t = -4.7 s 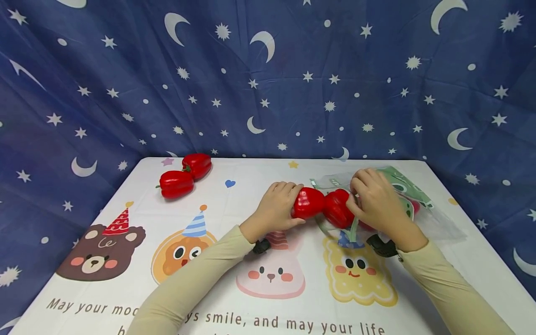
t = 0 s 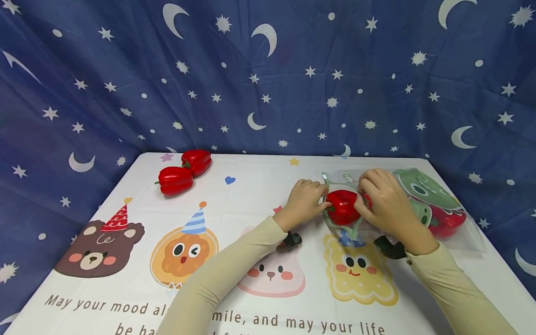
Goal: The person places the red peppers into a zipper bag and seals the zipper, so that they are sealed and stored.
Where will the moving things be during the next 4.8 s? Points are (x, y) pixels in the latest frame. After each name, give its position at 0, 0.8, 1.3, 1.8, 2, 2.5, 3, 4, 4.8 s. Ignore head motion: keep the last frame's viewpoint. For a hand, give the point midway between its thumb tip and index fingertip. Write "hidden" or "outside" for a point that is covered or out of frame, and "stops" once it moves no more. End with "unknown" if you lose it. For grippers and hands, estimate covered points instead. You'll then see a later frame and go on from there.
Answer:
red bell pepper: (343, 207) (348, 216) (356, 223) stops
red bell pepper: (176, 181) (176, 181) (176, 181) (176, 181) (176, 181) (176, 181) (177, 181) (177, 180) (189, 182)
left hand: (327, 200) (332, 214) (333, 223) (296, 204) (271, 196) (211, 173) (176, 173) (171, 180) (183, 184)

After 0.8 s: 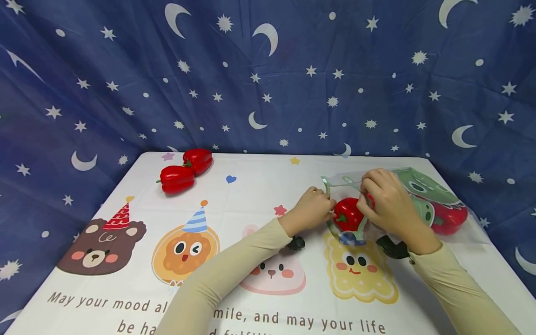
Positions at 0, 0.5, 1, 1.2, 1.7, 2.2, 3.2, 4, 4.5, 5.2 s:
red bell pepper: (348, 215) (357, 222) stops
red bell pepper: (177, 180) (177, 180) (177, 180) (177, 180) (177, 180) (179, 179) (179, 179) (191, 180) (233, 186) (293, 196)
left hand: (333, 213) (333, 222) (296, 203) (272, 195) (212, 171) (178, 172) (173, 179) (184, 183) (226, 187) (286, 195)

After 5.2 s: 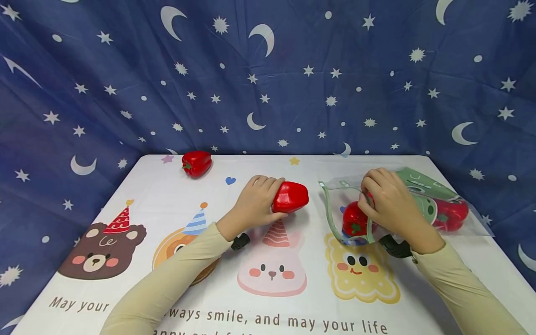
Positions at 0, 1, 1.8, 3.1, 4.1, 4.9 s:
red bell pepper: (290, 197) (338, 211) (337, 214) (338, 207) (342, 208) (346, 206)
left hand: (285, 196) (332, 210) (327, 212) (322, 201) (325, 213) (317, 208)

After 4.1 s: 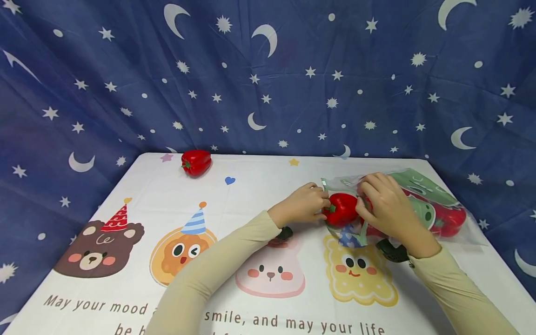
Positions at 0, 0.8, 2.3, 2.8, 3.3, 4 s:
left hand: (325, 214) (317, 209) (209, 157) (202, 156) (199, 155) (198, 159)

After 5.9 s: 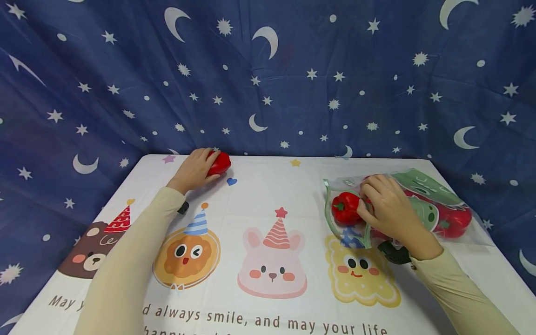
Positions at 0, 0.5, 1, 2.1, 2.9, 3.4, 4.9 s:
red bell pepper: (348, 208) (348, 208) (348, 208) (349, 204) (353, 203) (354, 201) (351, 196)
red bell pepper: (218, 165) (243, 171) (281, 194) (335, 222) (342, 219) (341, 213) (345, 212)
left hand: (219, 165) (244, 172) (283, 194) (336, 224) (336, 219) (334, 212) (343, 212)

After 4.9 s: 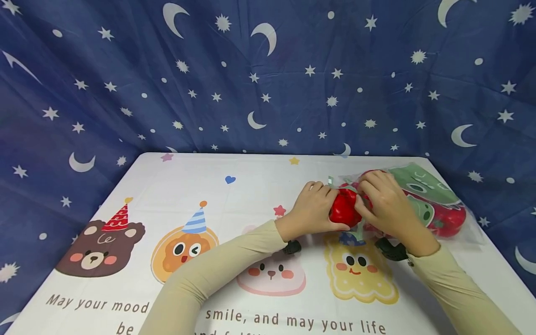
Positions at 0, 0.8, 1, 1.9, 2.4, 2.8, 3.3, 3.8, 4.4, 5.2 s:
red bell pepper: (344, 209) (339, 220) (342, 220) (347, 222) (347, 219) (348, 222) (352, 222) stops
left hand: (342, 210) (330, 217) (330, 216) (337, 221) (331, 221) (333, 217) (336, 219) (345, 219) (342, 223) (333, 220)

